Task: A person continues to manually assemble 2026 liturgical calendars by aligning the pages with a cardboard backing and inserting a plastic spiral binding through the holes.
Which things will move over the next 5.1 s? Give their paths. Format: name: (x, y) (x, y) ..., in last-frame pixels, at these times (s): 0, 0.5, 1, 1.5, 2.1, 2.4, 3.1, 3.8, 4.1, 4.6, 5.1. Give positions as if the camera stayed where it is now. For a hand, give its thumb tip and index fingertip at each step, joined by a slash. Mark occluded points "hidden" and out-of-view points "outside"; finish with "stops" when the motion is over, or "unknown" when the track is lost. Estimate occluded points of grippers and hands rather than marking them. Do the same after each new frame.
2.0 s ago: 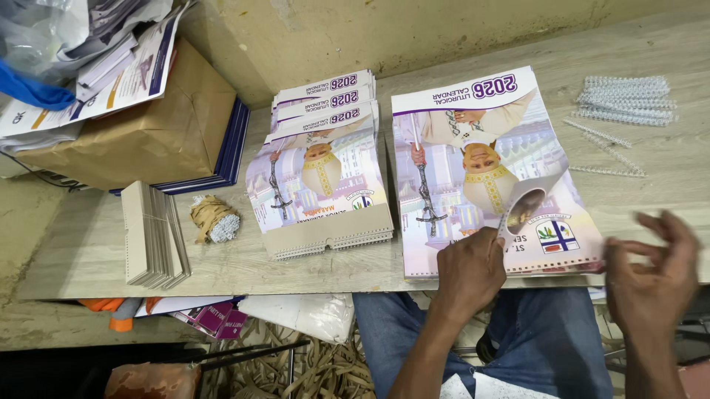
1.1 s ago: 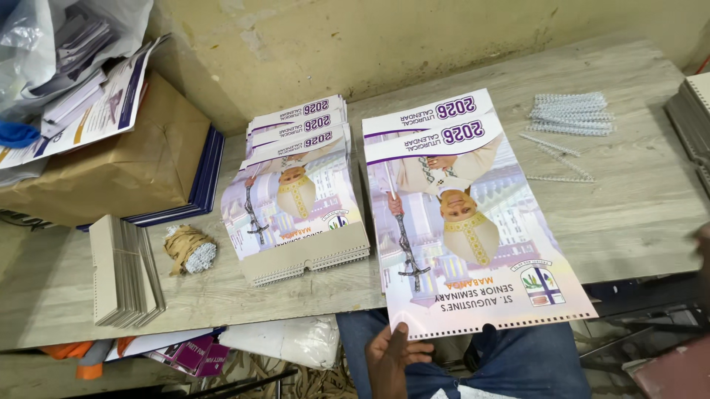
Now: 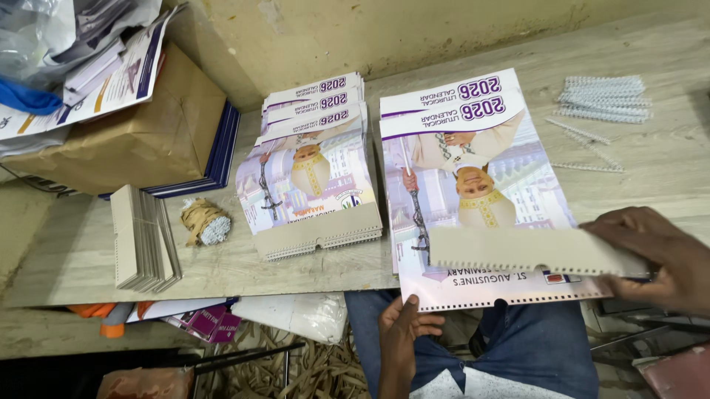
2026 liturgical calendar: (484, 199) (472, 195) (478, 196) (479, 192) (483, 191) (485, 191) (485, 192) (487, 190) (477, 185) (473, 183) (470, 184)
punched cardboard strip: (538, 250) (494, 284) (507, 286) (510, 282) (519, 279) (518, 278) (519, 277) (518, 276) (517, 267) (508, 266) (506, 265)
white spiral binding: (587, 167) (587, 167) (578, 163) (652, 130) (475, 313) (469, 323) (457, 330) (473, 300) (473, 295) stops
left hand: (417, 301)/(426, 297) (406, 305)/(419, 311) (403, 305)/(417, 309) (410, 304)/(423, 309) (419, 305)/(431, 306) (420, 302)/(433, 312) (420, 303)/(430, 319) (432, 305)/(432, 303) (441, 308)/(438, 312) (430, 302)/(432, 298) (440, 295)/(434, 300)
right hand: (607, 288)/(587, 230) (565, 311)/(534, 262) (588, 175)/(578, 163) (630, 133)/(629, 139) (456, 333)/(497, 356) (448, 328)/(445, 328) (444, 329)/(440, 313) (465, 309)/(461, 321) (464, 302)/(458, 309) (497, 284)/(492, 307) (479, 307)/(481, 350)

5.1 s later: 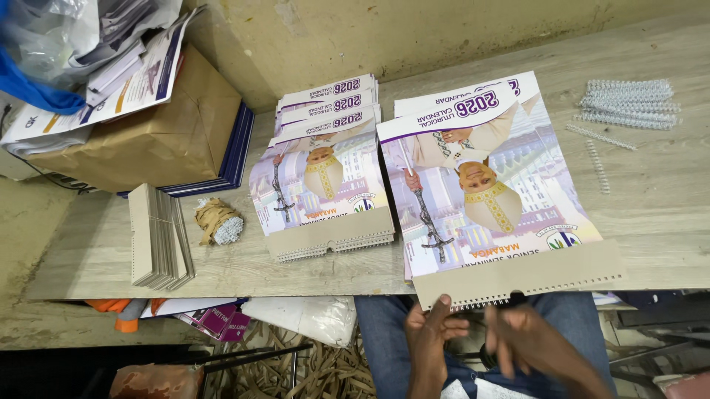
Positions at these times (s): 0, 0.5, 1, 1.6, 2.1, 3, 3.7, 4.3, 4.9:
2026 liturgical calendar: (483, 191) (480, 198) (480, 200) (482, 199) (479, 199) (467, 202) (320, 188) stops
punched cardboard strip: (518, 275) (496, 285) (496, 288) (497, 286) (492, 285) (455, 259) (325, 241) (329, 232) (329, 232)
white spiral binding: (477, 303) (444, 306) (441, 309) (444, 308) (440, 307) (396, 261) (290, 261) (301, 253) (301, 253)
white spiral binding: (598, 165) (591, 184) (559, 307) (558, 302) (541, 304) (497, 300) (356, 248) (362, 236) (362, 236)
left hand: (449, 303)/(443, 307) (420, 302)/(416, 311) (493, 297)/(510, 315) (513, 306)/(517, 312) (504, 306)/(511, 311) (388, 252)/(381, 280) (282, 256)/(283, 262) (534, 283)/(515, 266) (526, 278)/(514, 256)
right hand: (488, 316)/(489, 361) (584, 199)/(601, 206) (526, 320)/(515, 326) (523, 314)/(527, 327) (574, 296)/(572, 306) (499, 297)/(480, 335) (353, 244)/(341, 268) (441, 373)/(432, 377) (542, 266)/(539, 277)

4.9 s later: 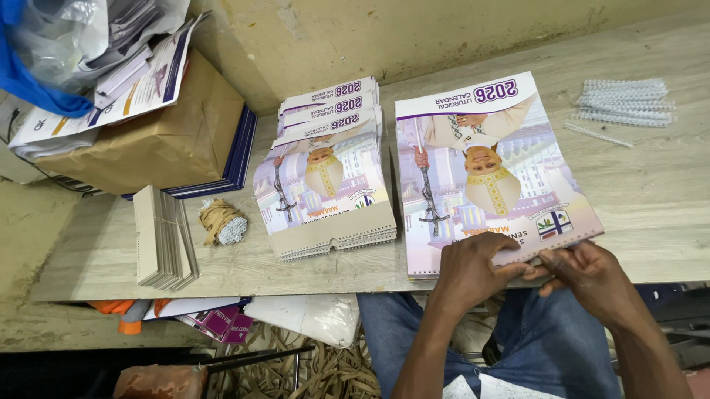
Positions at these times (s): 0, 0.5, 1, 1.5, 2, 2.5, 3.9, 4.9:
2026 liturgical calendar: (488, 175) (491, 177) (488, 178) (504, 202) (493, 213) (500, 203) (495, 205) (498, 198)
punched cardboard strip: hidden hidden hidden hidden hidden (596, 213) (528, 298) (533, 289)
left hand: (527, 272)/(515, 251) (523, 267)/(516, 252) (507, 278)/(508, 292) (412, 300)/(433, 299) (420, 310)/(418, 306) (427, 300)/(431, 295) (423, 313)/(428, 306) (427, 309)/(437, 306)
right hand: (543, 261)/(540, 271) (542, 268)/(529, 264) (534, 257)/(525, 289) (557, 295)/(580, 358) unknown

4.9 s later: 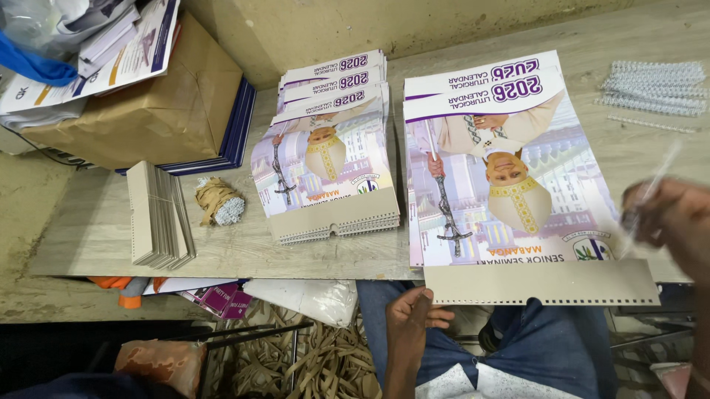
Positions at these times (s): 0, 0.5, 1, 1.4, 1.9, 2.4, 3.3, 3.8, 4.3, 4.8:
punched cardboard strip: (540, 283) (544, 282) (546, 278) (551, 277) (551, 277) (547, 272) (522, 275) (511, 281) stops
white spiral binding: (649, 197) (480, 305) (496, 316) (495, 300) (496, 302) (494, 297) (470, 300) (451, 300) (457, 303) (459, 305)
white spiral binding: (651, 124) (651, 124) (651, 124) (651, 124) (651, 124) (651, 124) (651, 124) (662, 146) (591, 311) (576, 310)
left hand: (429, 298)/(439, 295) (438, 295)/(445, 307) (451, 303)/(456, 292) (452, 299)/(454, 303) (461, 302)/(468, 311) (457, 304)/(462, 304) (463, 297)/(477, 313) (458, 297)/(472, 315) (514, 292)/(527, 310) (521, 295)/(527, 306)
right hand: (657, 184)/(629, 217) (467, 313)/(467, 335) (475, 322)/(494, 322) (486, 303)/(479, 325) (516, 293)/(513, 323) (521, 308)/(526, 308) (615, 224)/(602, 243) (647, 162)/(666, 189) (542, 310)/(540, 322) (543, 306)/(555, 315)

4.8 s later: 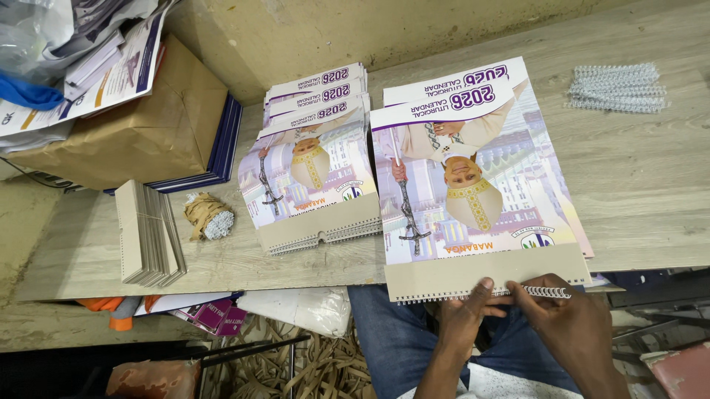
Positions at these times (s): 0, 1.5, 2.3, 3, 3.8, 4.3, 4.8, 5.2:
2026 liturgical calendar: (468, 187) (470, 207) (305, 174) stops
2026 liturgical calendar: hidden (471, 165) (471, 165) (471, 165) (487, 182) (478, 205) (482, 196) (478, 189)
punched cardboard strip: (487, 274) (476, 288) (312, 218) stops
punched cardboard strip: hidden hidden hidden hidden hidden hidden (632, 158) (515, 279)
white spiral binding: (435, 298) (422, 298) (275, 240) (284, 237) stops
white spiral binding: (535, 292) (530, 321) (345, 224) stops
left hand: (493, 285)/(502, 296) (425, 290)/(421, 312) (272, 229)/(277, 245) (513, 259)/(496, 256) (383, 291)/(417, 292) (409, 311)/(418, 306) (417, 293)/(425, 288) (407, 298)/(423, 302)
right hand: (515, 294)/(527, 303) (534, 315)/(526, 347) (336, 220)/(328, 240) (485, 348)/(469, 342) (538, 271)/(520, 304) unknown

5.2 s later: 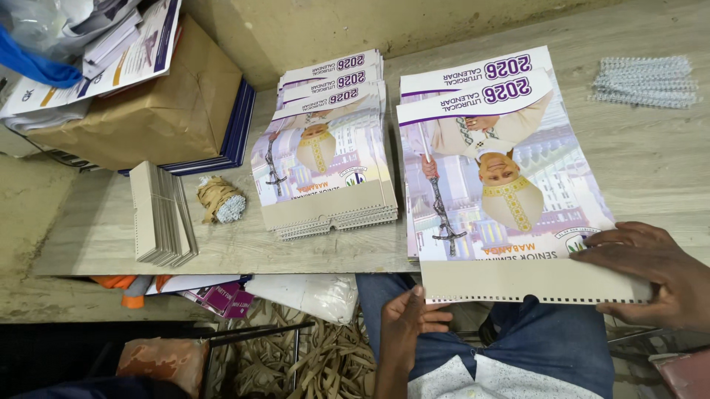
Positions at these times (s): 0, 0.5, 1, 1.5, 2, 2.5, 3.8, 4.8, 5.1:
punched cardboard strip: (535, 280) (532, 283) (529, 300) (533, 297) (531, 298) (535, 300) (532, 300) (526, 295) (529, 293)
bunch of white spiral bindings: (645, 83) (645, 83) (634, 61) (615, 95) (608, 98) (599, 116) (605, 139) (640, 137) (635, 138)
left hand: (422, 294)/(437, 299) (428, 299)/(437, 297) (423, 309)/(430, 315) (425, 306)/(430, 306) (424, 310)/(426, 307) (425, 308)/(427, 306) (424, 309)/(428, 307) (421, 309)/(424, 303) (424, 308)/(431, 310)
right hand: (601, 317)/(577, 262) (609, 289)/(580, 238) (600, 103)/(631, 64) (591, 134)/(622, 118) (586, 120)/(609, 107) (572, 151)/(600, 103) (581, 155)/(637, 147) (643, 122)/(672, 146) (651, 125)/(666, 142)

